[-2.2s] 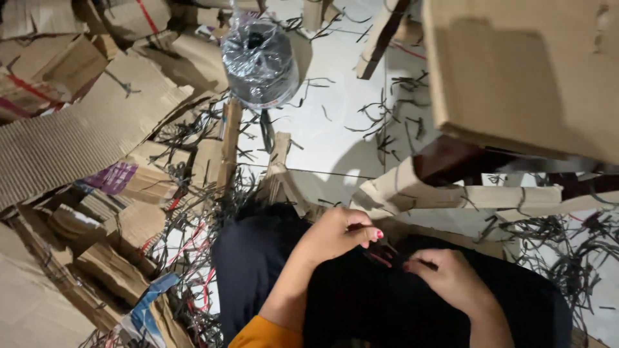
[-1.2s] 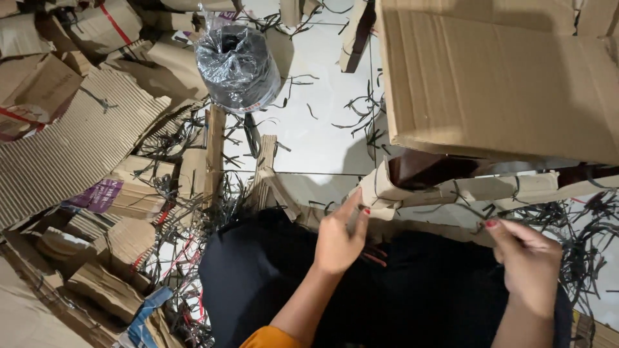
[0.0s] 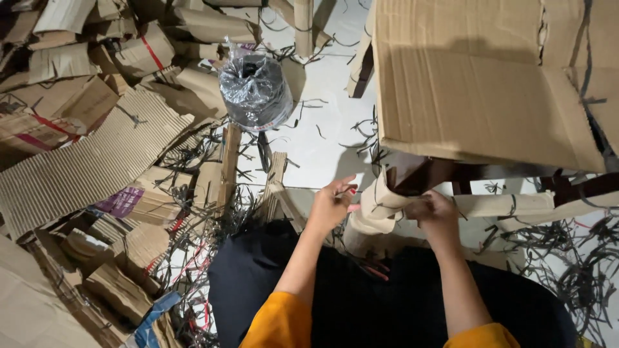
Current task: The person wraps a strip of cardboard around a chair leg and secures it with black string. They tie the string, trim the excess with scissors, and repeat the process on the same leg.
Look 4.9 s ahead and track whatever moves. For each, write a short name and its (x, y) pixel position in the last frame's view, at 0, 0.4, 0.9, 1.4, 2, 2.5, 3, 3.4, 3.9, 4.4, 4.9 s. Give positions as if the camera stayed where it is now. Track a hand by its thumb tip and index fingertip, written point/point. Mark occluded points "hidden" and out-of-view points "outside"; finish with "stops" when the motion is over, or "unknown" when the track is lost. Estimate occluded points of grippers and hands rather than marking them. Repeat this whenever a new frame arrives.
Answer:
black string piece: (387, 205) (418, 194) (400, 204) (376, 212) (378, 218) (374, 222) (380, 224) (385, 228) (379, 222) (378, 219) (368, 214)
left hand: (352, 196)/(357, 179) (352, 199)/(355, 180) (352, 193)/(349, 166) (344, 200)/(343, 193) (359, 201)/(349, 212) (356, 210)/(348, 220) (376, 232)/(366, 231) (377, 234)/(380, 231) (373, 228)/(375, 229) (373, 219)/(363, 219) (366, 214)/(353, 214)
right hand: (421, 199)/(415, 195) (455, 192)/(455, 190) (410, 201)/(407, 202) (404, 210)/(401, 206) (397, 215)/(403, 217) (391, 213)/(393, 217) (388, 226)/(390, 219) (382, 249)/(384, 241) (365, 253)/(378, 225) (379, 227)/(377, 224) (378, 230)/(371, 223)

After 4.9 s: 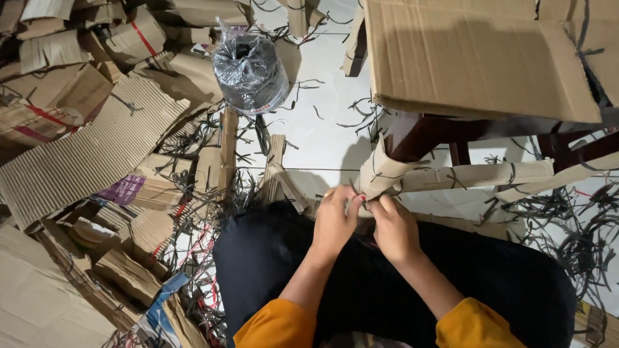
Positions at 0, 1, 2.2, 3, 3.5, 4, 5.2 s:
left hand: (364, 197)/(351, 199) (357, 208)/(357, 204) (368, 209)/(359, 212) (354, 208)/(363, 213) (367, 209)/(367, 211) (363, 208)/(364, 218) (325, 186)/(328, 182)
right hand: (377, 213)/(370, 207) (373, 216)/(371, 216) (371, 216)/(368, 213) (372, 214)/(370, 214) (376, 213)/(372, 215) (367, 217)/(365, 213) (387, 203)/(390, 204)

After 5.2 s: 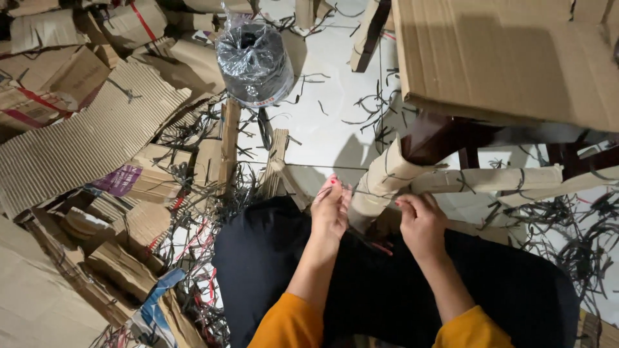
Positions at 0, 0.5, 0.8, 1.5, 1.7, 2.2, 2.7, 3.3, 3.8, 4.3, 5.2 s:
black string piece: (371, 194) (377, 193) (381, 196) (384, 197) (386, 196) (384, 194) (382, 195) (384, 197) (386, 198) (380, 194) (378, 195)
left hand: (333, 178)/(335, 174) (361, 200)/(360, 194) (372, 192)/(370, 191) (388, 199)/(380, 201) (389, 197)/(383, 200) (386, 200)/(378, 199) (379, 196)/(374, 195) (378, 196)/(373, 193) (378, 198)/(377, 198) (380, 200)/(378, 204) (374, 199)/(365, 195)
right hand: (397, 198)/(400, 199) (396, 198)/(399, 200) (394, 205)/(397, 207) (384, 207)/(386, 208) (381, 206)/(387, 203) (375, 205)/(386, 195) (384, 206)/(387, 203) (388, 207)/(391, 206) (384, 208)/(394, 200) (378, 203)/(380, 202) (380, 203)/(375, 203)

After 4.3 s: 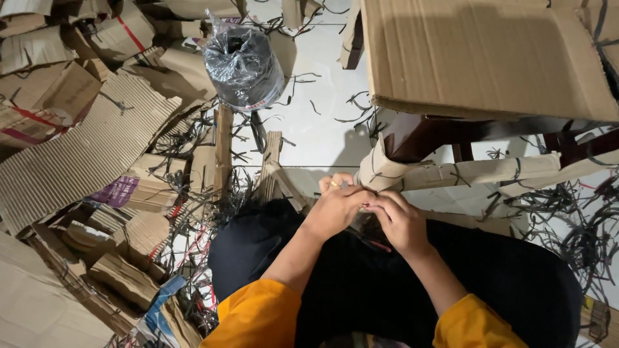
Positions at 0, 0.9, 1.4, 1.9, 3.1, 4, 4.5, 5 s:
black string piece: (371, 194) (368, 196) (367, 197) (369, 196) (367, 200) (369, 204) (363, 201) (359, 197)
left hand: (371, 201)/(369, 205) (365, 200)/(355, 197) (365, 202)/(365, 204) (366, 207)/(365, 205) (368, 206)/(366, 205) (370, 213)/(362, 204) (345, 206)/(353, 210) (339, 201)/(344, 206)
right hand: (369, 204)/(371, 202) (371, 204)/(366, 204) (369, 207)/(367, 206) (372, 208)/(370, 208) (369, 209)/(366, 206) (365, 223)/(364, 225) (373, 249)/(374, 237) (393, 250)/(393, 238)

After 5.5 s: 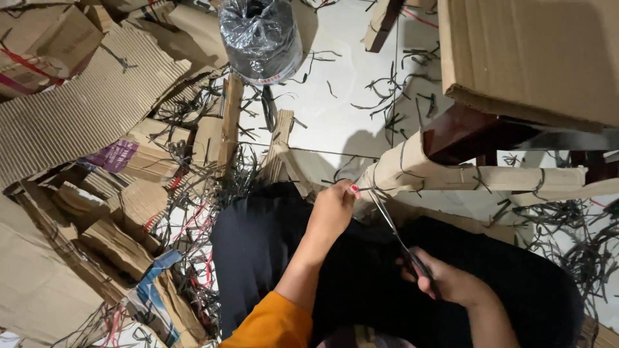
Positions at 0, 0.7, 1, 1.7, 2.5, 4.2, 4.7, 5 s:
scissors with dark handles: (406, 249) (403, 241) (413, 260) (384, 243) hidden hidden hidden hidden
black string piece: hidden hidden hidden hidden hidden hidden (203, 184) (251, 138)
left hand: (351, 196)/(356, 198) (349, 204)/(351, 208) (322, 192)/(317, 159) (367, 244)/(364, 232) (358, 257)/(352, 261) (397, 277)/(391, 270) unknown
right hand: (419, 277)/(400, 264) (426, 252)/(404, 269) (418, 273)/(425, 276) (389, 256)/(377, 242) (326, 176)/(327, 168) (232, 180)/(225, 170) (197, 189)/(196, 187) (255, 132)/(252, 131)

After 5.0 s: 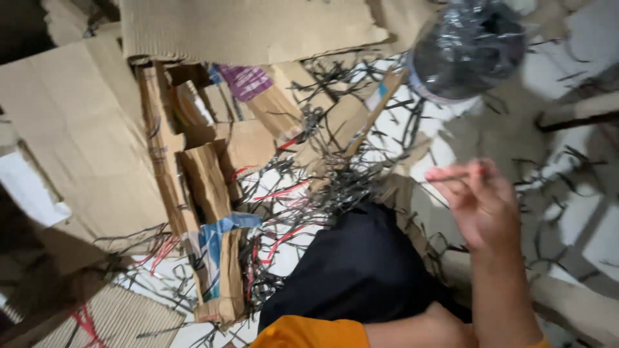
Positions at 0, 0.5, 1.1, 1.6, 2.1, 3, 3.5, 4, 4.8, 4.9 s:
black string piece: (455, 177) (543, 341) outside (502, 301) (466, 279) (448, 254) (459, 274) (459, 267) (470, 282) (478, 290)
left hand: outside/(449, 341) (533, 310)/(552, 302) outside/(533, 343) (484, 270)/(481, 271) (472, 263)/(464, 246) (438, 213)/(437, 192) (450, 237)/(453, 233) (437, 234)/(435, 229) (458, 275)/(456, 277) (476, 290)/(476, 291)
right hand: (467, 176)/(462, 172) outside outside (539, 323)/(534, 325) (491, 288)/(494, 281) (492, 296)/(496, 292) (485, 296)/(490, 290) (498, 290)/(492, 286) (476, 285)/(478, 284) (480, 289)/(479, 286)

